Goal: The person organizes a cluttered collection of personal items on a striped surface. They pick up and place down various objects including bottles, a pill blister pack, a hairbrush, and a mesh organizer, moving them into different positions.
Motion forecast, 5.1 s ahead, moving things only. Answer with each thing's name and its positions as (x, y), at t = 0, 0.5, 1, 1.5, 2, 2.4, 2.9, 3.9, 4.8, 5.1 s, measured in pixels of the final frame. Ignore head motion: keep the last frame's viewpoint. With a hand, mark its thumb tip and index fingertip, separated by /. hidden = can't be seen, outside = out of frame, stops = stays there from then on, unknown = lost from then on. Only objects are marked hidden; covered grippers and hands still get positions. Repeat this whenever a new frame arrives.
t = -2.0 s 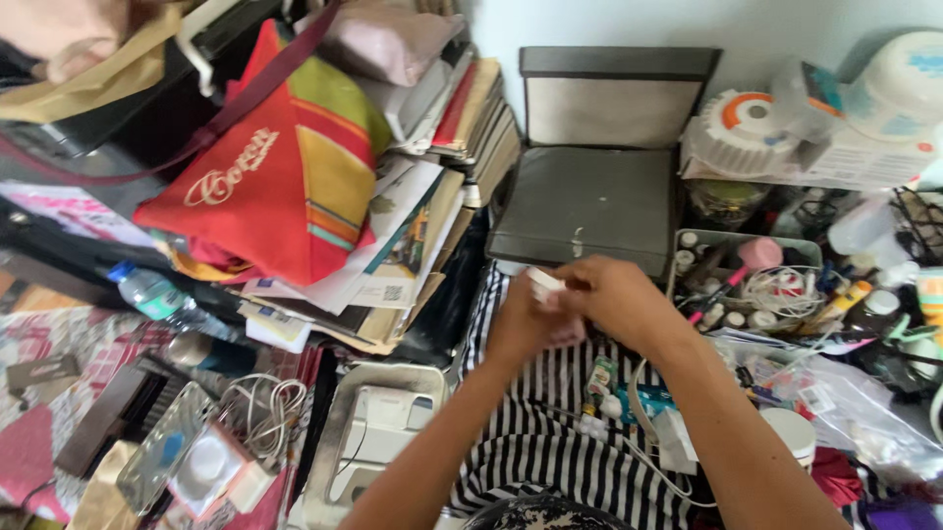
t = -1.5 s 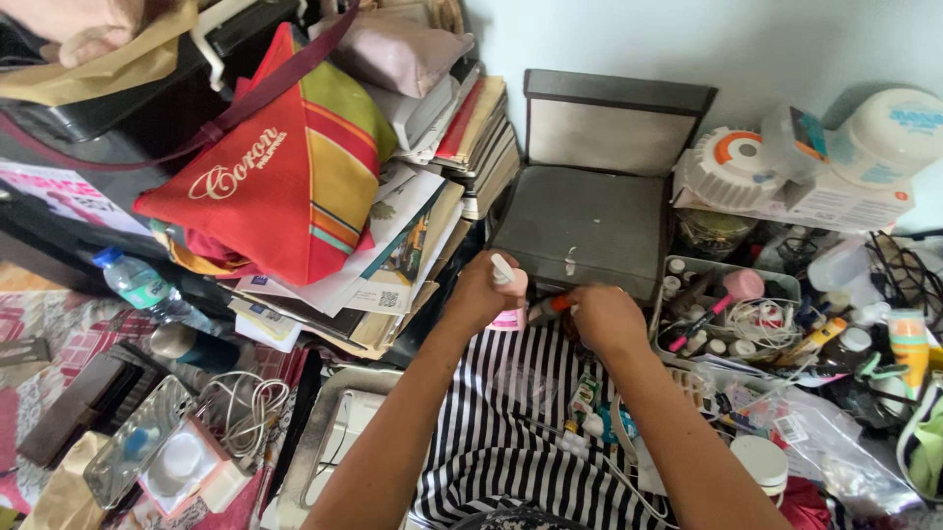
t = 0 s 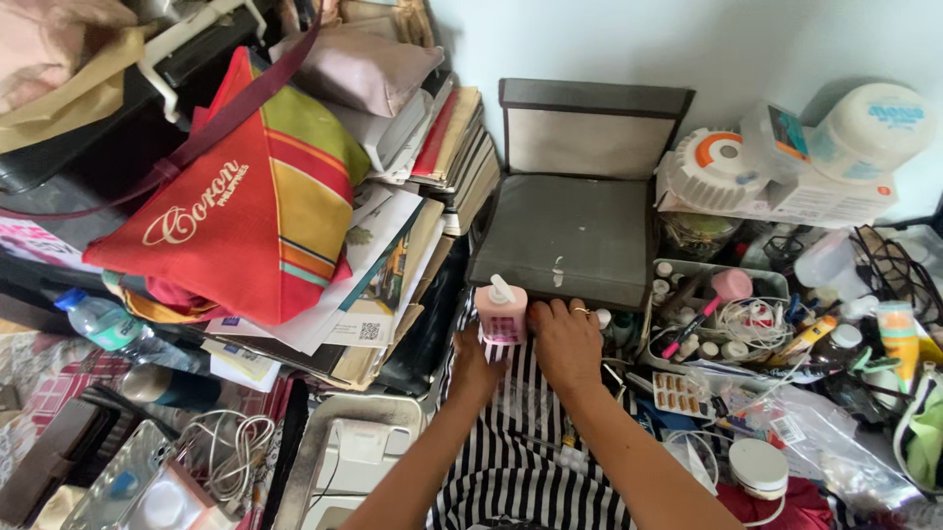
small clear plastic bag: (519, 395) (533, 365) (588, 328) (604, 354) (607, 365) (625, 349) (758, 301) (717, 353) (714, 355) (726, 354)
small yellow-capped bottle: (586, 418) (586, 418) (586, 418) (586, 418) (586, 418) (586, 418) (586, 418) hidden (596, 397) (593, 396)
left hand: (507, 365)/(479, 326) (529, 377)/(529, 364) (569, 320)/(567, 296) (598, 360)/(592, 357) (598, 386)/(596, 370) (599, 329)/(611, 312) (728, 288)/(721, 252) (684, 379)/(703, 356) (603, 428)/(605, 419) (616, 425)/(615, 414)
right hand: (546, 329)/(539, 311) (558, 366)/(565, 339) (638, 339)/(640, 317) (616, 346)/(610, 351) (613, 353)/(617, 360) (646, 350)/(641, 350) (786, 314)/(798, 272) (739, 360)/(728, 357) (728, 363)/(724, 356) (711, 363)/(707, 353)

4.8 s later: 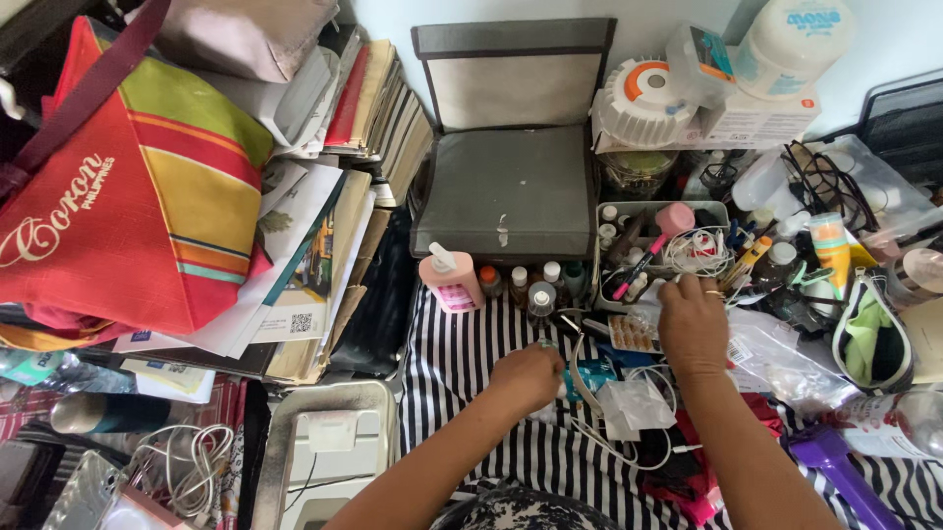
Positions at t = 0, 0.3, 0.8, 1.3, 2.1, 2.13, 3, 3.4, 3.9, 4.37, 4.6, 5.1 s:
small clear plastic bag: (648, 300) (660, 298) (679, 294) (699, 290) stops
small yellow-capped bottle: (548, 350) (545, 350) (540, 350) (536, 346) (503, 294) stops
smartwatch with beige strap: (572, 330) (572, 330) (572, 330) (572, 330) (568, 321) (566, 321) (624, 282) (605, 269) (620, 270) (592, 217) (577, 189) (609, 185)
left hand: (557, 380)/(558, 371) (567, 376)/(566, 365) (547, 379)/(550, 370) (537, 393)/(551, 356) (505, 307)/(491, 290) (504, 308)/(489, 290) (600, 274)/(618, 285) (580, 253)/(581, 221) (621, 292)/(609, 244) (590, 210)/(576, 185) (575, 177)/(566, 169) (522, 221)/(502, 217)
right hand: (669, 300)/(665, 294) (654, 302)/(650, 292) (654, 325)/(641, 306) (659, 310)/(654, 283) (580, 336)/(576, 323) (577, 336)/(574, 323) (629, 299)/(624, 279) (603, 304)/(602, 282) (594, 307)/(599, 281) (629, 200)/(578, 200) (572, 211)/(555, 194) (605, 198)/(596, 196)

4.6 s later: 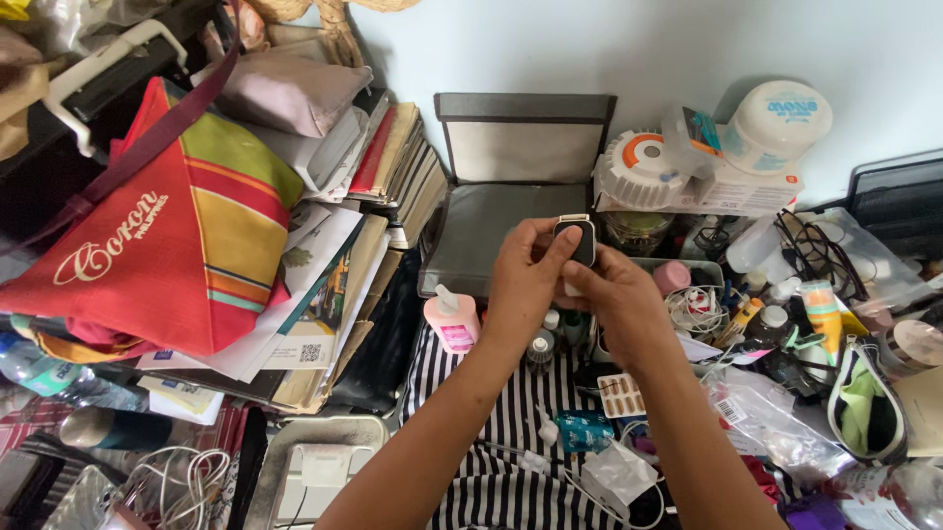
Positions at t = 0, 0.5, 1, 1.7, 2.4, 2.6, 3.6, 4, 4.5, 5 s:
smartwatch with beige strap: (573, 243) (603, 241) (569, 244) hidden hidden hidden hidden hidden hidden hidden
gray fabric box lid: (498, 236) (498, 236) (507, 181) (509, 191) (515, 238) stops
brown glass bottle: hidden hidden hidden hidden hidden hidden (689, 259) (726, 289) (684, 327) (675, 336)
left hand: (572, 233)/(565, 226) (528, 271)/(509, 267) (487, 166)/(520, 174) (486, 193)/(515, 207) (555, 305)/(559, 298) (572, 302)/(572, 285) (645, 328)/(649, 308) (645, 348)/(655, 342) (641, 361)/(647, 360) (638, 364)/(646, 356)
right hand: (568, 261)/(555, 247) (600, 252)/(593, 250) (570, 264)/(581, 245) (440, 260)/(447, 260) (635, 299)/(629, 286) (684, 296)/(679, 279) (669, 268)/(698, 253) (712, 295)/(759, 253) (676, 344)/(688, 310) (666, 346)/(668, 331)

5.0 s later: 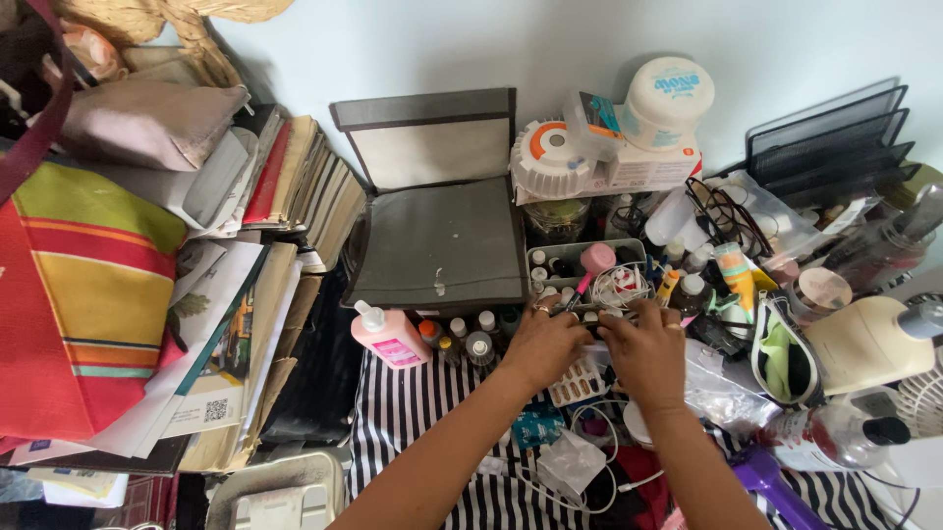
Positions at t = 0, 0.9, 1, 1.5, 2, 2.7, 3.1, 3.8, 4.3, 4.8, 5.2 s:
coiled white earphones: (620, 286) (638, 261) (645, 252) (663, 210) (653, 198) (545, 236) (453, 185) (548, 256) (529, 234) (558, 274) (562, 261)
left hand: (580, 354)/(587, 344) (564, 297)/(578, 270) (559, 292)/(571, 256) (634, 261)/(605, 203) (604, 245)/(579, 205) (577, 228)/(554, 210) (480, 178)/(471, 171) (591, 263)/(581, 229) (555, 221)/(557, 223) (578, 302)/(563, 255) (462, 283)/(460, 276)
right hand: (604, 332)/(604, 318) (637, 259)/(646, 249) (651, 254)/(654, 250) (677, 205)/(658, 198) (680, 200)/(664, 190) (574, 266)/(585, 227) (590, 316)/(580, 310) (581, 215)/(573, 220) (601, 255)/(556, 238) (548, 267)/(558, 229) (559, 246)/(563, 236)

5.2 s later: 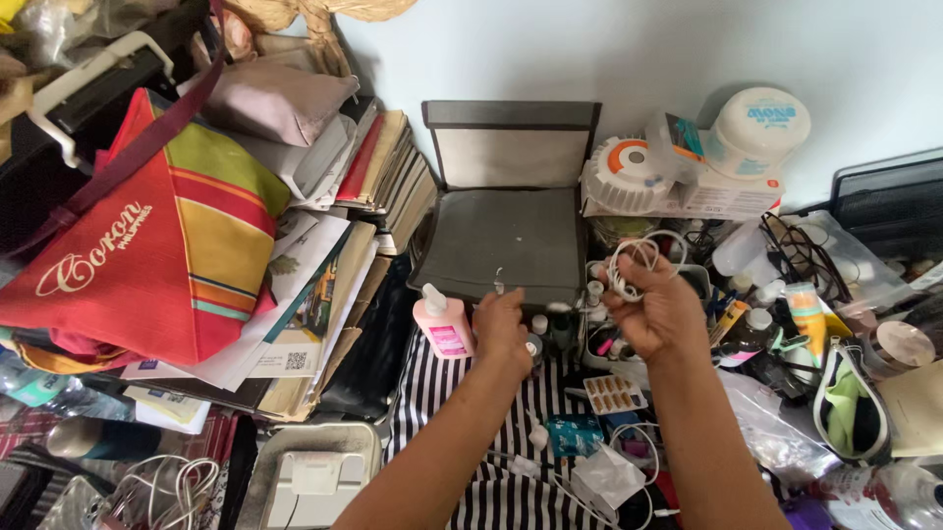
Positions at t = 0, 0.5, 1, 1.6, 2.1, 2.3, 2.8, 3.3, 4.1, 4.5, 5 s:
pink lotion pump bottle: (443, 325) (443, 325) (443, 325) (443, 325) (443, 325) (443, 325) (453, 390) (460, 350) stops
gray fabric box lid: (501, 246) (503, 223) (507, 181) (497, 228) (502, 234) (505, 250) stops
coiled white earphones: (637, 266) (622, 239) (530, 226) hidden hidden hidden hidden hidden hidden hidden hidden
teal blister pack: (573, 434) (573, 434) (573, 434) (573, 434) (573, 434) (573, 434) (573, 434) (573, 434) (567, 442) (560, 432) (579, 400)
left hand: (524, 284)/(520, 279) (509, 224)/(511, 218) (487, 147)/(504, 173) (469, 221)/(484, 226) (491, 244)/(501, 243) (509, 351)/(502, 321) (463, 403)/(457, 349) (452, 312)/(459, 303) (457, 347)/(433, 305) (467, 349)/(471, 324) (591, 432)/(575, 378)
right hand: (626, 259)/(631, 250) (607, 234)/(611, 223) (519, 240)/(513, 221) (551, 311)/(555, 264) (520, 283)/(527, 271) (569, 322)/(587, 306) (510, 357)/(491, 324) (457, 335)/(455, 299) (571, 418)/(557, 417) (577, 436)/(566, 411) (598, 399)/(592, 389)

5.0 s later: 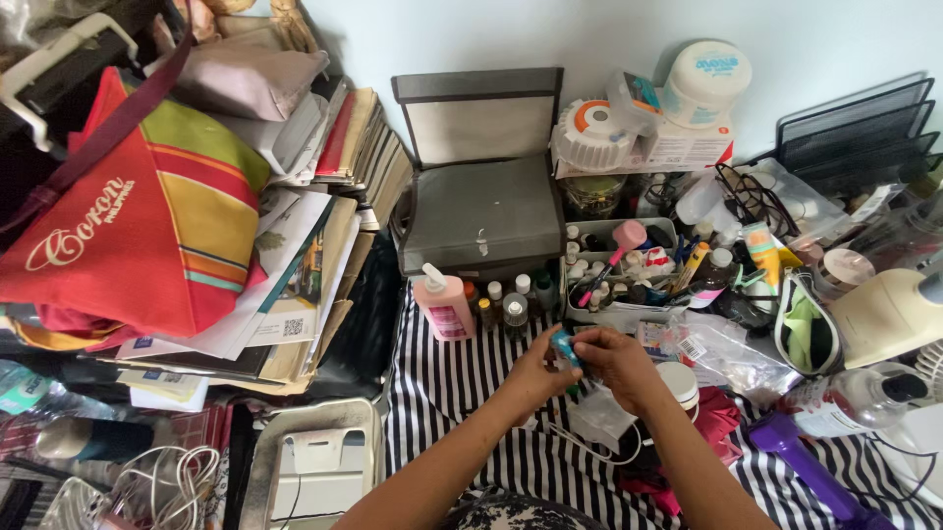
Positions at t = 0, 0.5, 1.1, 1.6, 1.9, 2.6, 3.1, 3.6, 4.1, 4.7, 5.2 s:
gray fabric box lid: (483, 213) (483, 213) (483, 213) (483, 213) (483, 213) (483, 213) (483, 213) (482, 212) (476, 186) stops
teal blister pack: (564, 349) (528, 355) (552, 316) hidden hidden hidden hidden (527, 309) (510, 239) stops
blister pack of orange capsules: (596, 336) (598, 333) (541, 283) (518, 319) (528, 341) (536, 352) (529, 351) (533, 277) (519, 200) stops
small white packet: (601, 418) (601, 418) (601, 418) (604, 374) (605, 354) (569, 328) (539, 328) (594, 271) (592, 246) (537, 213) hidden
left hand: (577, 375)/(558, 329) (534, 360)/(527, 338) (538, 279)/(540, 273) (510, 307)/(515, 299) (518, 331)/(501, 291) (545, 325)/(542, 295) (534, 312)/(530, 306) (538, 266)/(504, 246) (518, 192)/(499, 178) stops
right hand: (581, 346)/(575, 339) (610, 345)/(609, 339) (586, 311)/(574, 296) (619, 379)/(612, 373) (615, 341)/(612, 340) (597, 332)/(584, 318) (572, 335)/(553, 329) (618, 278)/(611, 267) (609, 247)/(612, 233) (544, 208)/(546, 199) (502, 257)/(496, 248)

